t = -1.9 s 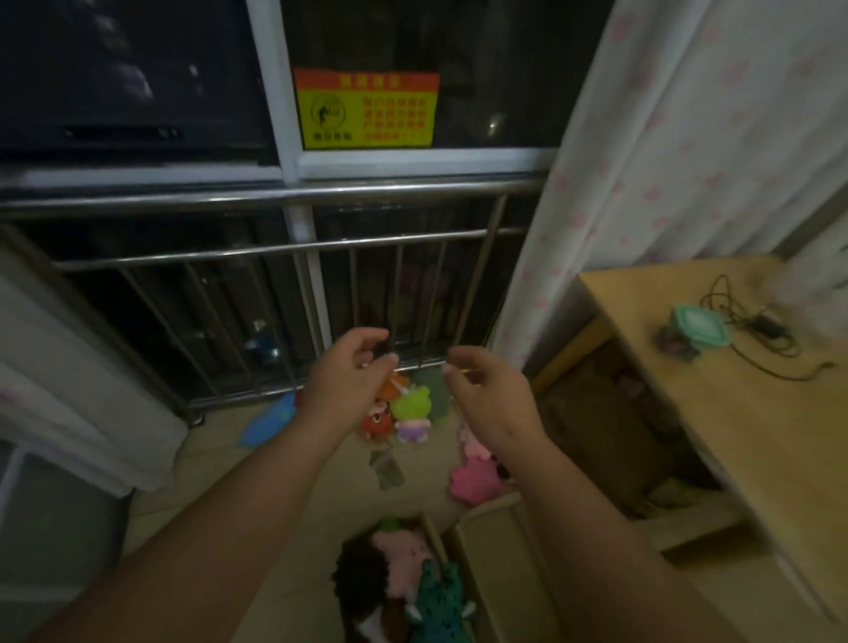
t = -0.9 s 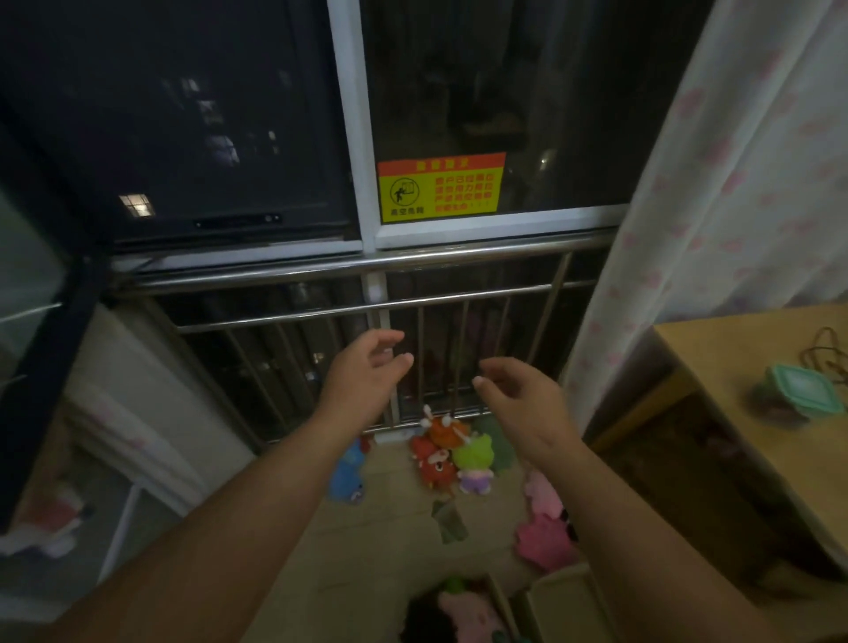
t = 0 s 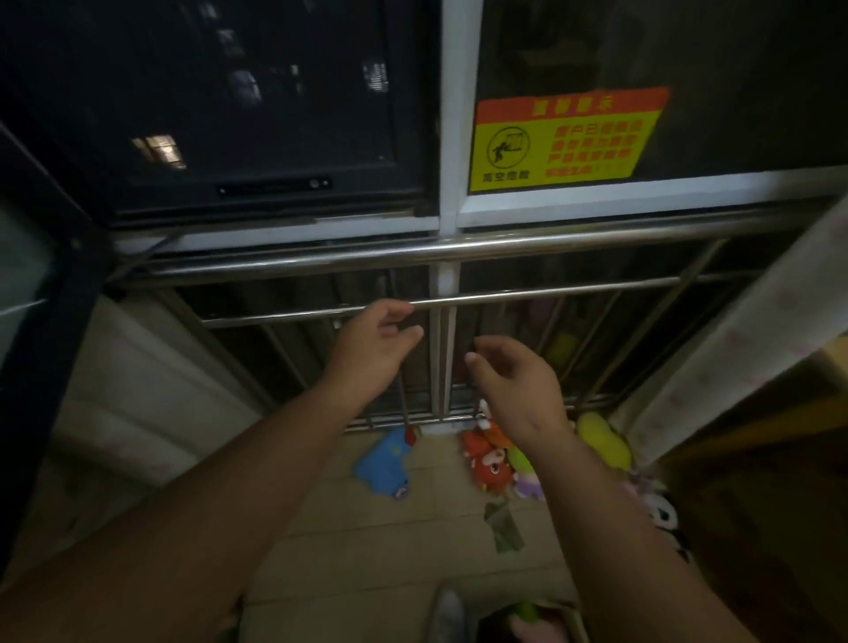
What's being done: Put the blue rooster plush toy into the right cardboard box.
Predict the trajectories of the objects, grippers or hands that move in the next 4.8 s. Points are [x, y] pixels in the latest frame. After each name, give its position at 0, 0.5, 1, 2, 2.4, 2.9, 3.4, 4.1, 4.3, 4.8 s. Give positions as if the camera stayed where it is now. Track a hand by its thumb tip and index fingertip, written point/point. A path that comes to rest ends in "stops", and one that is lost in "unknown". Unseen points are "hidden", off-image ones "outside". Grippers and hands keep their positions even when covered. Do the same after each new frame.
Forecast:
blue rooster plush toy: [386, 464] [386, 464] [386, 464] [396, 456] [404, 429] [408, 395] [446, 418] [596, 555] [654, 607] [759, 620]
left hand: [420, 328]/[415, 307] [387, 346]/[382, 334] [371, 442]/[370, 433] [381, 466]/[376, 446] [390, 446]/[385, 420] [396, 438]/[379, 396] [392, 610]/[367, 480] outside unknown
right hand: [470, 353]/[474, 339] [423, 355]/[423, 350] [392, 449]/[397, 444] [387, 468]/[393, 460] [392, 446]/[407, 432] [406, 437]/[423, 405] [402, 614]/[455, 516] outside unknown

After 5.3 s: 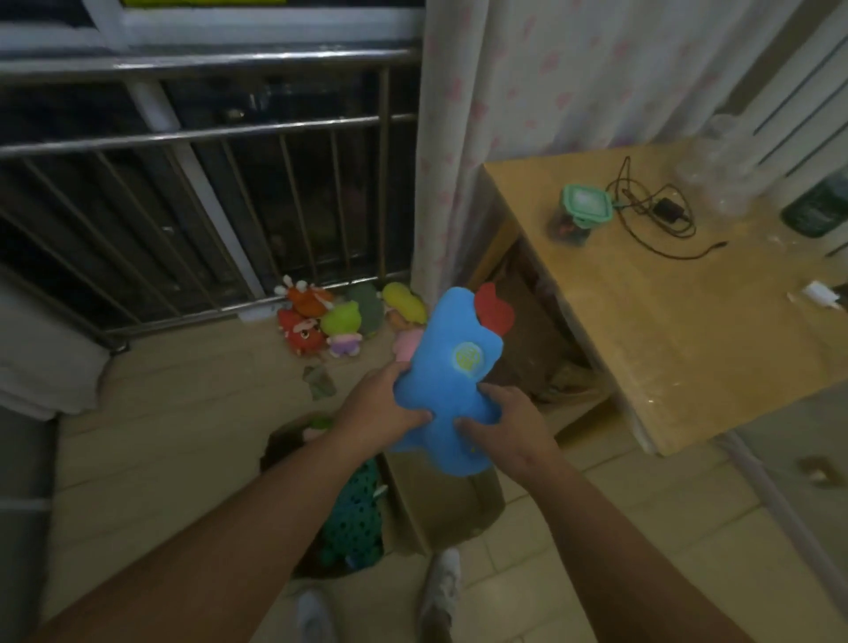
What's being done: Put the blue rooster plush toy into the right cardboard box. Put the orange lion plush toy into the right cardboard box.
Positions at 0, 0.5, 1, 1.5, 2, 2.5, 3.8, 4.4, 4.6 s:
blue rooster plush toy: [449, 379] [426, 453] stops
left hand: [440, 417]/[413, 367] [424, 372]/[407, 347] [326, 324]/[316, 295] [13, 318]/[16, 271] outside outside [242, 218]/[249, 210] [284, 315]/[287, 313] [298, 317]/[299, 316]
right hand: [454, 422]/[477, 385] [475, 361]/[479, 343] [385, 312]/[391, 289] [173, 311]/[211, 277] [65, 256]/[116, 212] [77, 196]/[122, 163] [266, 244]/[284, 241] [291, 321]/[303, 319] [289, 324]/[310, 322]

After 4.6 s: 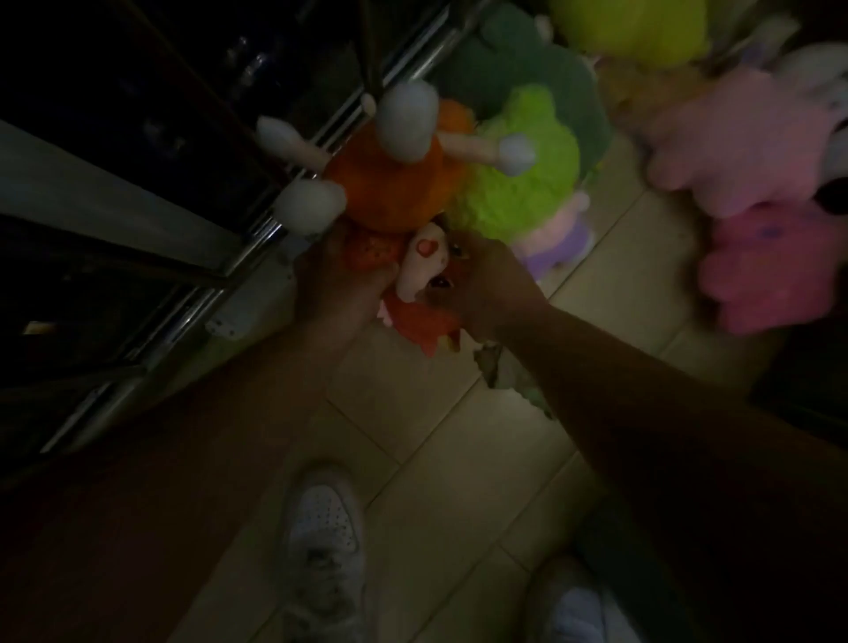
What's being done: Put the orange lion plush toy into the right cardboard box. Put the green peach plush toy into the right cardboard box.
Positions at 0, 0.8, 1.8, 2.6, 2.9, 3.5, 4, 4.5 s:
red-orange lion plush toy: [409, 280] [448, 328] hidden hidden hidden outside stops
left hand: [403, 254]/[378, 240] [483, 298]/[407, 229] unknown
right hand: [404, 300]/[434, 244] [482, 421]/[517, 259] unknown

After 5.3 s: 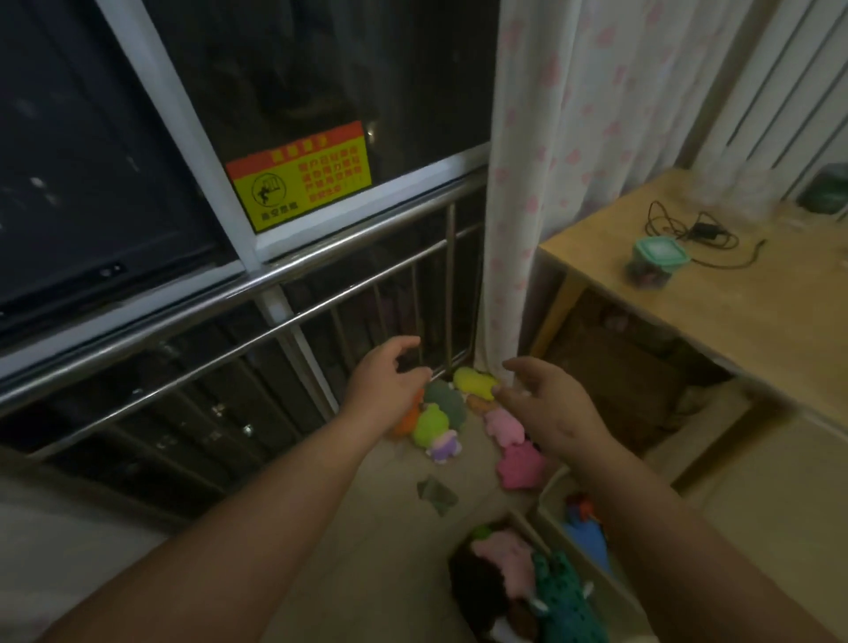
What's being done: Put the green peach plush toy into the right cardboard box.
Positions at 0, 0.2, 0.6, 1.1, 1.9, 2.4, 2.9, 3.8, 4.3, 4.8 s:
green peach plush toy: [435, 432] [435, 432] [435, 432] [435, 432] [438, 429] [449, 422] [472, 380] [517, 344] [656, 399] [835, 439]
left hand: [428, 368]/[421, 336] [420, 358]/[415, 331] [428, 323]/[427, 306] [429, 391]/[430, 381] [432, 437]/[445, 412] [441, 429]/[451, 405] [464, 391]/[470, 353] [501, 368]/[510, 296] [638, 425]/[646, 336] [820, 459]/[803, 381]
right hand: [493, 383]/[502, 357] [490, 375]/[500, 354] [460, 331]/[471, 325] [448, 402]/[456, 399] [428, 447]/[449, 433] [455, 440]/[465, 428] [490, 397]/[495, 381] [548, 380]/[554, 338] [693, 449]/[696, 392] outside

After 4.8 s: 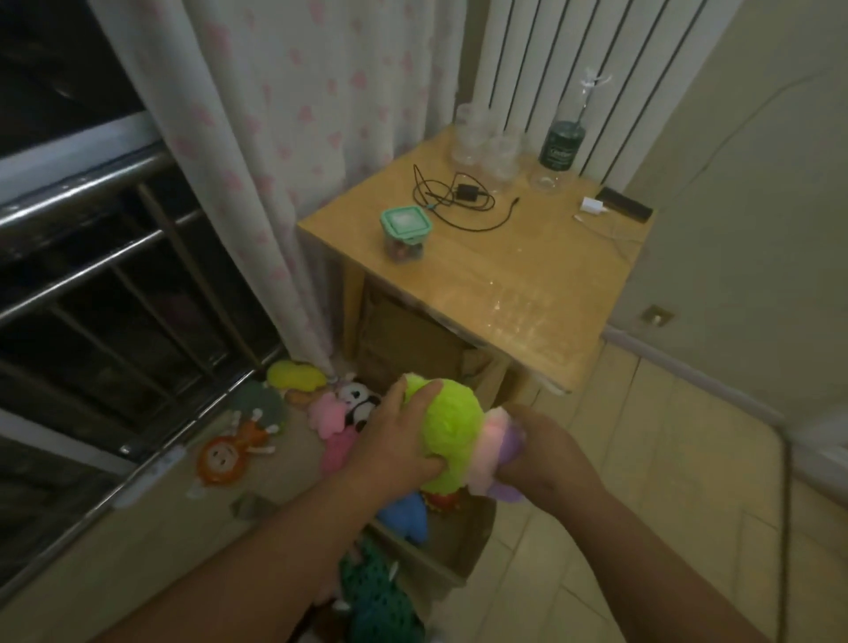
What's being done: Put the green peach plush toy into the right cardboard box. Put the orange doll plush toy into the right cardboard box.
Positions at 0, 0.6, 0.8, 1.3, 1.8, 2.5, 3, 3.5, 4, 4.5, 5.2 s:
green peach plush toy: [458, 436] [440, 528] stops
orange doll plush toy: [231, 452] [231, 452] [231, 452] [231, 452] [231, 452] [231, 452] [231, 452] [238, 449] [249, 453] [254, 418] [238, 368]
left hand: [448, 460]/[442, 376] [415, 413]/[410, 347] [397, 404]/[387, 338] [225, 438]/[192, 357] outside outside [160, 417]/[164, 395] [212, 458]/[215, 432] [224, 443]/[223, 430] [207, 404]/[209, 393] [140, 343]/[138, 323]
right hand: [492, 474]/[494, 416] [466, 403]/[478, 365] [449, 389]/[459, 352] [317, 400]/[328, 350] [58, 442]/[94, 391] [35, 395]/[71, 367] [185, 418]/[201, 408] [226, 453]/[240, 451] [220, 449]/[227, 448] [213, 413]/[223, 406] [147, 354]/[173, 343]

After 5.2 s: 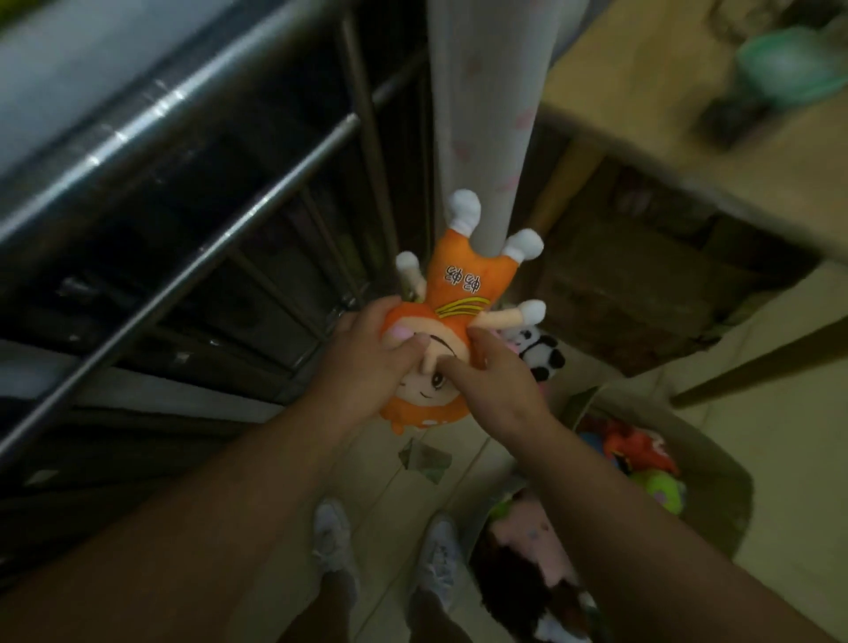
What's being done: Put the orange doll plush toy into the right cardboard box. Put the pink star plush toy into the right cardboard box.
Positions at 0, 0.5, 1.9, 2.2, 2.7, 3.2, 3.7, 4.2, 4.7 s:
orange doll plush toy: [445, 325] [500, 398] outside outside [595, 460] stops
left hand: [422, 330]/[396, 289] [456, 424]/[395, 323] outside outside outside outside outside outside/[796, 515] [723, 358]/[696, 310]
right hand: [440, 349]/[454, 322] [496, 481]/[519, 380] outside outside outside outside outside outside outside/[840, 366]

